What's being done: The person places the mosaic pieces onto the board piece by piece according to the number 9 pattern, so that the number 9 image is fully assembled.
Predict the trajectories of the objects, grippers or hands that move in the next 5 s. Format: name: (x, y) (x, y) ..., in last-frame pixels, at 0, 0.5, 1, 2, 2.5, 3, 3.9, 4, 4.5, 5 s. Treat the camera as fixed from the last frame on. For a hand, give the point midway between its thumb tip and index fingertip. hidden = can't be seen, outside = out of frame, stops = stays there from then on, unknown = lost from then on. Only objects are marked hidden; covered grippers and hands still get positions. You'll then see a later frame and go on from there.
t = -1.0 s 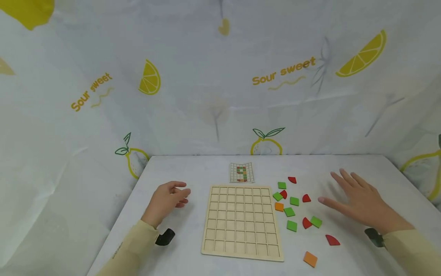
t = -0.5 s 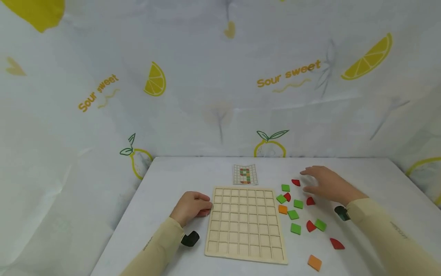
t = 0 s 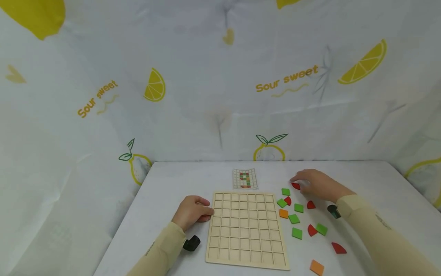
red quarter-circle tile: (296, 186) (300, 187) (302, 187) (299, 187) (285, 186) (251, 193) (235, 203) stops
right hand: (301, 189) (306, 190) (311, 191) (307, 189) (293, 189) (259, 196) (243, 204) stops

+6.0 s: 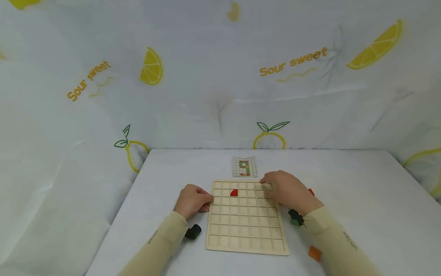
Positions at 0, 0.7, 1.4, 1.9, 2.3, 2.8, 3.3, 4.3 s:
green square tile: (298, 196) (298, 196) (298, 195) (274, 187) (252, 186) (244, 191) stops
right hand: (269, 190) (308, 199) (307, 198) (282, 189) (260, 188) (252, 192) stops

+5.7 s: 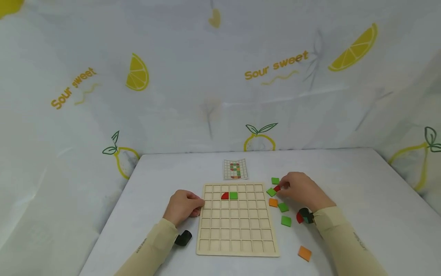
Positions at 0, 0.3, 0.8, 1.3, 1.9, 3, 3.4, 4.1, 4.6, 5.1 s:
red quarter-circle tile: (278, 189) (278, 188) (277, 187) (278, 187) (255, 186) (241, 195) stops
right hand: (285, 194) (286, 192) (285, 190) (285, 191) (262, 190) (249, 198) (249, 198) (269, 181) (283, 181) (284, 182)

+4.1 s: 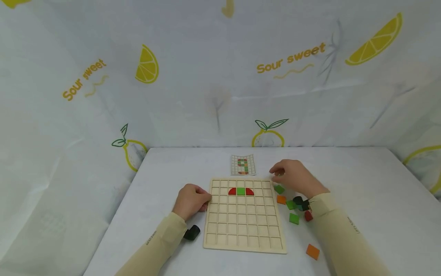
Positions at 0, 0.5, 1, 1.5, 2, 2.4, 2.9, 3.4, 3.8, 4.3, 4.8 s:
green square tile: (284, 177) (284, 177) (284, 177) (283, 180) (265, 184) (242, 192) (233, 198) stops
right hand: (277, 177) (292, 178) (292, 180) (291, 183) (271, 187) (250, 195) (240, 200) (240, 201) (239, 201) (239, 201) (245, 200)

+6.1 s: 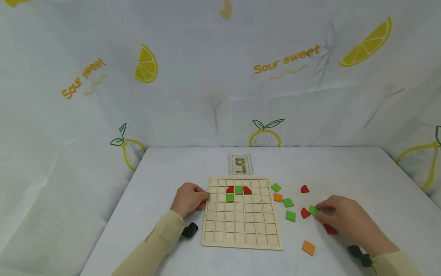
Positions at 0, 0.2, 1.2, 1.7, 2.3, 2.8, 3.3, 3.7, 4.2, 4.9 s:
green square tile: (314, 210) (310, 206) (253, 190) (248, 195) stops
red quarter-circle tile: (305, 189) (305, 189) (305, 189) (305, 189) (305, 189) (305, 189) (305, 189) (305, 189) (303, 188) (294, 187)
right hand: (323, 216) (318, 209) (260, 193) (256, 198) (255, 200) (255, 200) (278, 190) (316, 190) (310, 193) (301, 193)

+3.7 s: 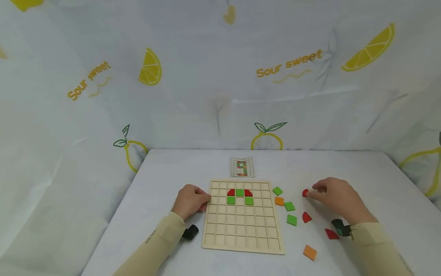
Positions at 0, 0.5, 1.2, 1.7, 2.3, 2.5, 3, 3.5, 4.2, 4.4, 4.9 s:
red quarter-circle tile: (306, 193) (304, 192) (296, 191) (259, 192) (234, 205) (231, 207) stops
right hand: (318, 195) (311, 197) (302, 197) (266, 197) (240, 209) (238, 211) (237, 212) (237, 212) (279, 199) (295, 205) (296, 208)

